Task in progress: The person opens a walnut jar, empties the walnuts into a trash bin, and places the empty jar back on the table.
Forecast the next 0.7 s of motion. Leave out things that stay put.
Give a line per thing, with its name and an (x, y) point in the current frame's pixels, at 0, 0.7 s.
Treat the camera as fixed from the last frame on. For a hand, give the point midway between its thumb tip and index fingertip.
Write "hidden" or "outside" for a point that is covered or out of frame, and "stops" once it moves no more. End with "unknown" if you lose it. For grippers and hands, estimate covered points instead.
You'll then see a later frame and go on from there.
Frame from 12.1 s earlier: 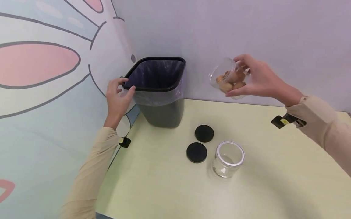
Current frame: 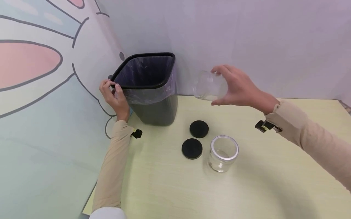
clear plastic jar: (211, 86) (216, 95)
right hand: (214, 88) (219, 96)

